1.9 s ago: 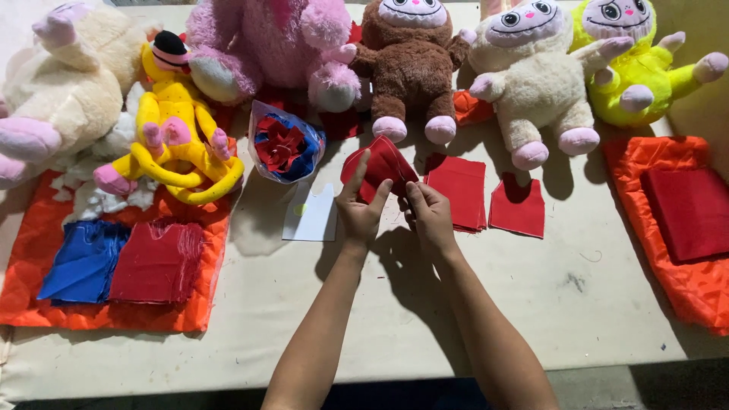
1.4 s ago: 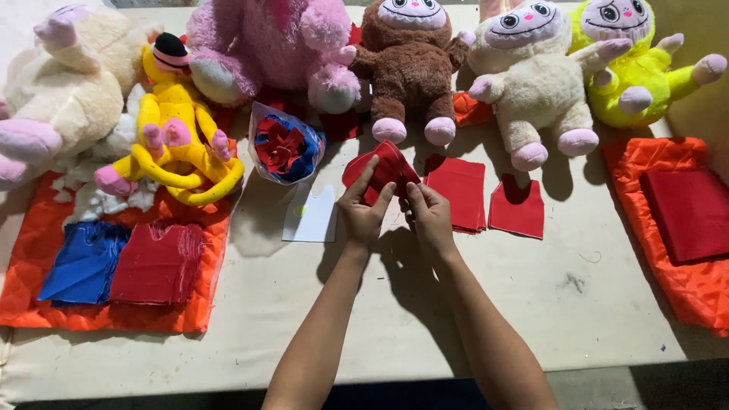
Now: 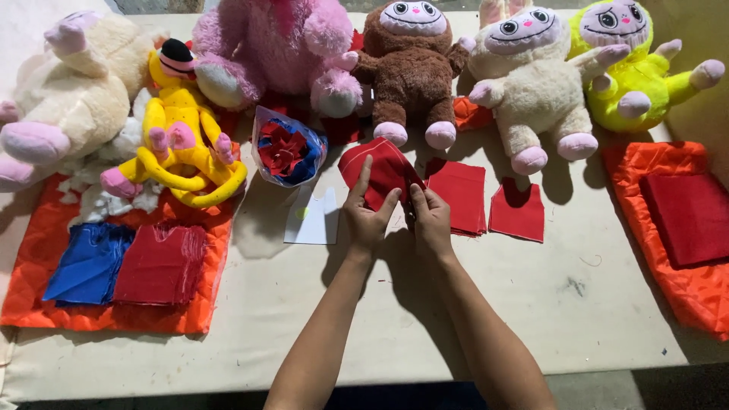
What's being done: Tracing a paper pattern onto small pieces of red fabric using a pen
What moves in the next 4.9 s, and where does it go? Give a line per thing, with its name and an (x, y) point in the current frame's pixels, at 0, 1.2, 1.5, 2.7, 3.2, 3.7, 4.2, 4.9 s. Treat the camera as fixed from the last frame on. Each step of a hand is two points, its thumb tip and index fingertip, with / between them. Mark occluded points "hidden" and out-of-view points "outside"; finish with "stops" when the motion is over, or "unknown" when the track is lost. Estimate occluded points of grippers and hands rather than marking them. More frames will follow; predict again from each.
red fabric piece with traced vest outline: (380, 171) (381, 170) (384, 173) (392, 178) (395, 179) (397, 181) (399, 183) (403, 187)
small thread snips: (410, 189) (413, 189) (416, 189) (422, 187) (425, 183) (427, 185) (428, 183) (433, 182)
left hand: (400, 191)/(368, 156) (402, 197)/(376, 154) (405, 200)/(380, 156) (410, 208)/(394, 159) (413, 213)/(398, 163) (412, 215)/(402, 164) (412, 217)/(404, 167) (415, 222)/(410, 170)
right hand: (415, 185)/(408, 203) (418, 183)/(415, 204) (420, 180)/(418, 203) (426, 178)/(423, 204) (430, 178)/(427, 203) stops

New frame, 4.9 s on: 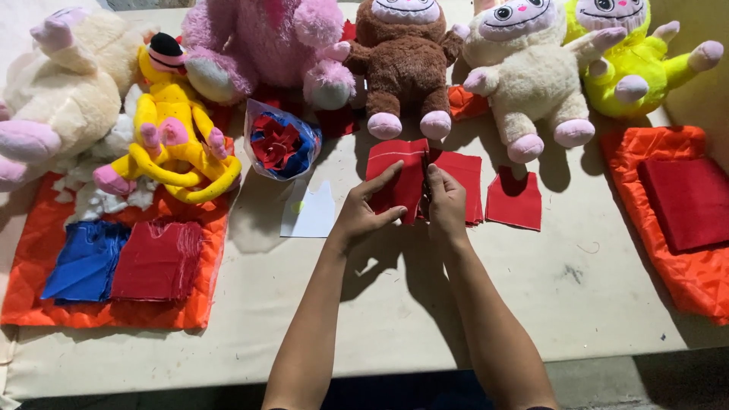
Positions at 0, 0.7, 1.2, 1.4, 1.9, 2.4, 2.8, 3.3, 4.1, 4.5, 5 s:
red fabric piece with traced vest outline: (396, 177) (383, 175) (390, 207) (393, 167) (383, 193) (384, 191) (364, 169) stops
small thread snips: (427, 171) (419, 174) (430, 168) (446, 174) (438, 172) (433, 170) (402, 186) (397, 200) (399, 192) stops
left hand: (410, 212)/(403, 159) (396, 209)/(384, 157) (379, 223)/(387, 177) (335, 165)/(347, 144) (304, 172)/(370, 170) (375, 194)/(378, 162) (359, 168)/(350, 152) (367, 176)/(363, 164) (375, 184)/(366, 162) (376, 188)/(368, 163) (373, 186)/(363, 158)
right hand: (429, 165)/(424, 187) (430, 164)/(421, 184) (415, 180)/(416, 177) (427, 172)/(432, 171) (416, 177)/(420, 173) (411, 179)/(413, 173) (408, 185)/(409, 216) (395, 181)/(406, 215) (402, 179)/(397, 204) stops

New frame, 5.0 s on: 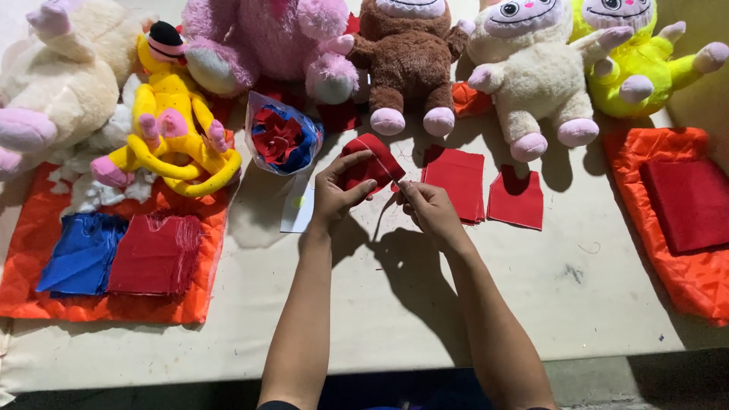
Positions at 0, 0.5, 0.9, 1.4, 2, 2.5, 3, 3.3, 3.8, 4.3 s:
red fabric piece with traced vest outline: (371, 163) (375, 165) (373, 164) (374, 164) (378, 167) (381, 168) (384, 170) stops
left hand: (377, 182)/(366, 154) (389, 184)/(373, 149) (389, 186)/(370, 145) (391, 189)/(372, 146) (394, 195)/(376, 148) (397, 197)/(379, 149) (403, 200)/(387, 151) (402, 200)/(384, 149) (405, 204)/(391, 153) (406, 205)/(392, 150)

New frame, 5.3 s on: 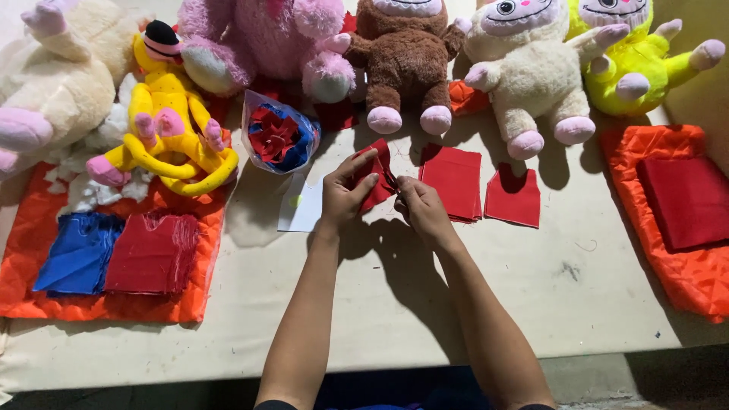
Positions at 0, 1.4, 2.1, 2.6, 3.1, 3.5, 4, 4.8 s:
red fabric piece with traced vest outline: (375, 177) (386, 190) (388, 191) (392, 195) (360, 184) (351, 180) (340, 185) (340, 185)
small thread snips: (393, 182) (403, 176) (403, 173) (403, 172) (413, 182) (388, 182) (417, 170) (414, 171)
left hand: (379, 177)/(375, 150) (400, 197)/(388, 150) (402, 199)/(392, 151) (403, 201)/(394, 154) (360, 170)/(358, 148) (352, 162)/(336, 142) (405, 190)/(404, 177) (379, 175)/(381, 167)
right hand: (401, 177)/(394, 197) (406, 170)/(404, 194) (409, 168)/(406, 196) (409, 168)/(406, 193) (403, 175)/(412, 172) (395, 195)/(396, 189) (399, 174)/(402, 186) (401, 181)/(401, 188)

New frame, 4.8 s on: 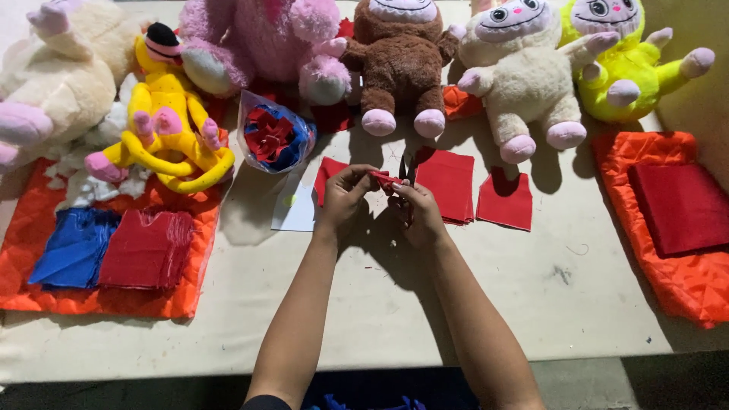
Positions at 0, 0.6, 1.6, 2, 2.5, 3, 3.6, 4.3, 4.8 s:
red fabric piece with traced vest outline: (329, 178) (329, 178) (329, 178) (329, 178) (345, 196) (364, 206) (422, 184) (501, 198) (500, 198)
small thread snips: (407, 172) (408, 173) (404, 174) (400, 177) (388, 178) (347, 191) (363, 183) stops
thin red fabric strip: (385, 179) (383, 177) (277, 127) (264, 124) stops
left hand: (373, 176)/(375, 168) (378, 176)/(368, 159) (262, 136)/(269, 131) (330, 192)/(315, 194) (342, 194)/(338, 190) (345, 169)/(360, 177) (354, 176)/(362, 177) (370, 182)/(376, 185) (371, 182)/(377, 186)
right hand: (394, 182)/(394, 189) (386, 181)/(388, 180) (389, 180)/(382, 179) (385, 185)/(380, 184) (382, 193)/(401, 162) (376, 186)/(377, 182) (434, 167)/(433, 166) (522, 181)/(525, 177) (520, 181)/(535, 179)

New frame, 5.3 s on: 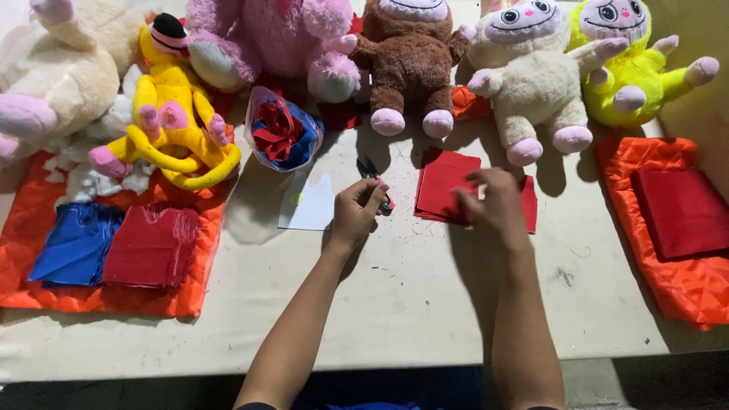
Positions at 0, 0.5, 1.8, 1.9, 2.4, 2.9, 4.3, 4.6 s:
small thread snips: (375, 183) (376, 183) (374, 185) (368, 172) (378, 182) (386, 191) (442, 169) (442, 169)
plain red fabric square: (447, 183) (447, 183) (450, 180) (453, 175) (358, 188) (338, 185) (384, 202) (384, 202)
left hand: (386, 184)/(388, 188) (384, 184)/(388, 189) (385, 187)/(388, 188) (380, 183)/(390, 184) (354, 179)/(355, 176) (318, 165)/(326, 156) (385, 200)/(374, 172) (395, 210)/(374, 182)
right hand: (458, 193)/(464, 179) (430, 204)/(430, 194) (432, 191)/(435, 191) (449, 186)/(450, 185) (365, 230)/(367, 227) (398, 198)/(398, 199) (395, 201)/(400, 176) (399, 204)/(398, 181)

